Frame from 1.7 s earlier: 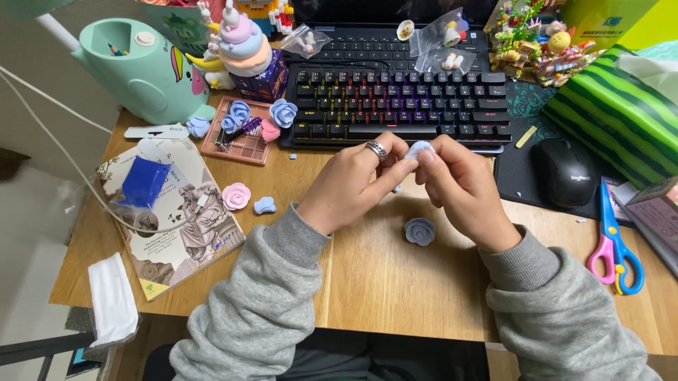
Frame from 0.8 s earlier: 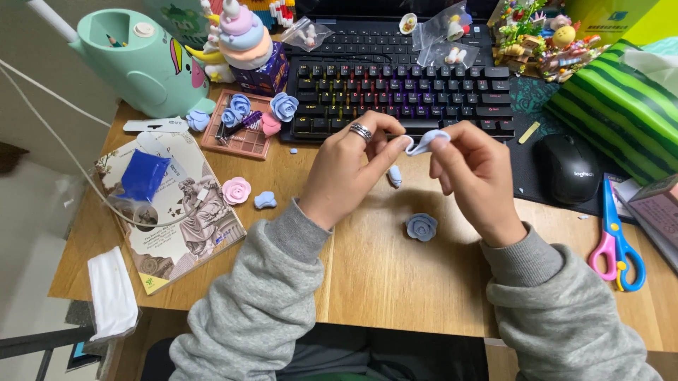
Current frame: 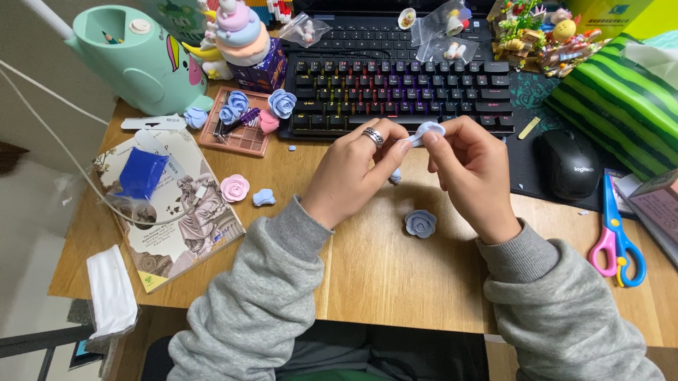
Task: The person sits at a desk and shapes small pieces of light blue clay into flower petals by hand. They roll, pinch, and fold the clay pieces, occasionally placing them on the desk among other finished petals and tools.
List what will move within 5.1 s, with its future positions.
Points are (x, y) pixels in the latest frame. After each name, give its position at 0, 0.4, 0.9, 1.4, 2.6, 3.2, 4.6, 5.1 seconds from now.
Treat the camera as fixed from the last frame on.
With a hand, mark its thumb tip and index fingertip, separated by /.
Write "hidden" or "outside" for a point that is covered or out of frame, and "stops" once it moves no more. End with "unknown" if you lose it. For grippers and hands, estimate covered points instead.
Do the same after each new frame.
light blue clay lump: (428, 131) (530, 80) (448, 189) (443, 192) (428, 192) stops
small light blue clay petal piece: hidden (406, 133) (402, 130) (397, 131) (421, 145) (415, 145) (390, 134) (392, 144)
left hand: (405, 143)/(409, 144) (398, 138)/(399, 142) (402, 136)/(406, 131) (395, 136)/(407, 126) (404, 154)/(436, 125) (402, 145)/(413, 108) (395, 137)/(401, 129) (378, 131)/(402, 122)
right hand: (430, 134)/(426, 140) (523, 86)/(516, 102) (442, 189)/(460, 209) (438, 192)/(459, 209) (415, 157)/(419, 140) (411, 152)/(407, 131) (443, 145)/(450, 159) (422, 177)/(442, 189)

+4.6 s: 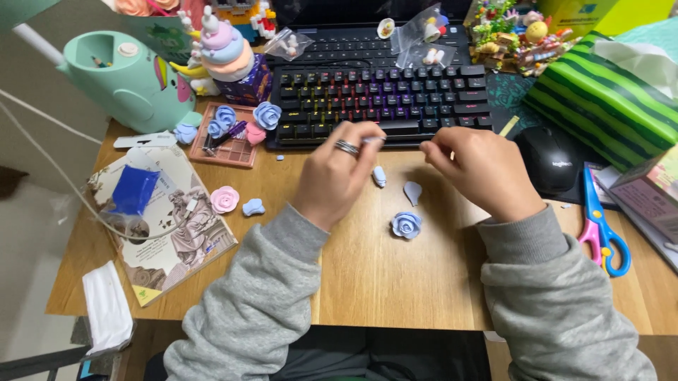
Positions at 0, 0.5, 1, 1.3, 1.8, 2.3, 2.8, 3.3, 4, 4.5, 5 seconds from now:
small light blue clay petal piece: (373, 139) (376, 148) (379, 156) (377, 168) (376, 166) (396, 155) (425, 172) (417, 146) hidden hidden hidden
left hand: (378, 141)/(383, 133) (361, 136)/(383, 126) (396, 161)/(377, 166) (405, 171)/(367, 181) (403, 166)/(368, 189) (391, 145)/(386, 171) (393, 154)/(391, 160) (393, 156)/(389, 160) (347, 203)/(403, 189) (349, 290)/(385, 232) (313, 351)/(369, 270)
right hand: (427, 147)/(435, 161) (409, 179)/(429, 190) (416, 182)/(431, 187) (403, 179)/(392, 146) (383, 187)/(378, 161) (398, 162)/(396, 158) (420, 136)/(433, 191) (408, 149)/(406, 133) (378, 313)/(370, 303) outside/(381, 305) outside/(432, 328)

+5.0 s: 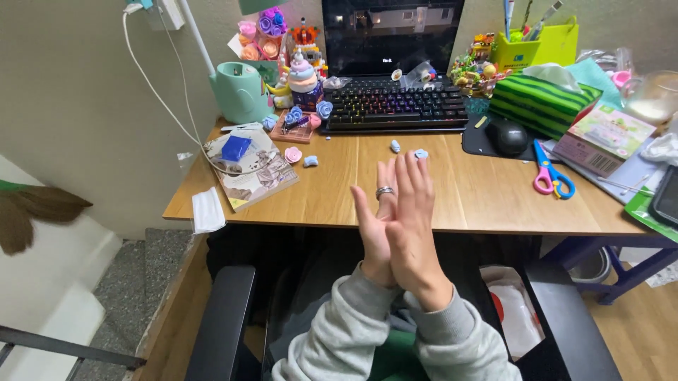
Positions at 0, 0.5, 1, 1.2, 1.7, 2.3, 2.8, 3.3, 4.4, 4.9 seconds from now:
small light blue clay petal piece: hidden hidden hidden hidden hidden hidden (399, 205) (401, 203) (360, 216) (358, 220)
left hand: (355, 183)/(389, 157) (387, 119)/(422, 105) (385, 115)/(401, 82) (382, 124)/(419, 119) (342, 149)/(366, 123) (426, 212)/(385, 152) (399, 200)/(357, 152) (372, 186)/(375, 164) (322, 180)/(360, 158) (325, 181)/(361, 159)
right hand: (408, 206)/(425, 127) (405, 139)/(415, 71) (406, 106)/(408, 55) (401, 136)/(411, 87) (392, 146)/(401, 94) (475, 167)/(467, 137) (395, 212)/(396, 190) (396, 209)/(396, 193) (361, 246)/(357, 211) (354, 249)/(350, 217)

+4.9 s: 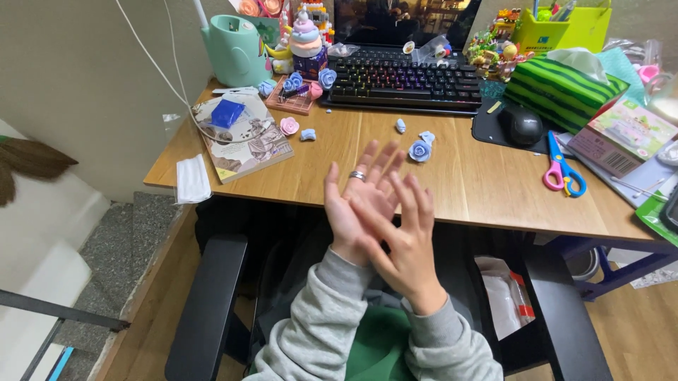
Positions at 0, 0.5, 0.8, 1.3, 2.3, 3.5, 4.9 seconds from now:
small light blue clay petal piece: (364, 207) (362, 211) (358, 214) (368, 215) (388, 217) (427, 207) (431, 207)
left hand: (331, 161)/(371, 140) (324, 160)/(366, 138) (322, 162)/(364, 140) (333, 164)/(375, 144) (368, 172)/(392, 150) (423, 209)/(435, 216) (429, 214)/(438, 214)
right hand: (357, 239)/(355, 204) (367, 239)/(365, 206) (367, 236)/(361, 211) (363, 234)/(358, 214) (381, 222)/(388, 206) (429, 210)/(430, 201) (431, 209)/(429, 197)

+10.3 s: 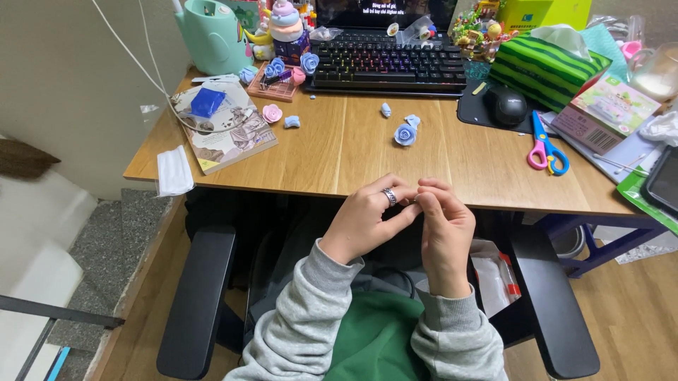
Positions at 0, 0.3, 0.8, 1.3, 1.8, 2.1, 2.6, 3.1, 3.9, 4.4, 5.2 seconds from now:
left hand: (417, 207)/(419, 201) (411, 198)/(416, 198) (412, 197)/(415, 199) (414, 200)/(418, 200) (412, 200)/(415, 201) (410, 202)/(409, 205) (413, 200)/(416, 200) (417, 205)/(420, 199) (407, 193)/(411, 197) (421, 206)/(424, 201) (414, 204)/(415, 206)

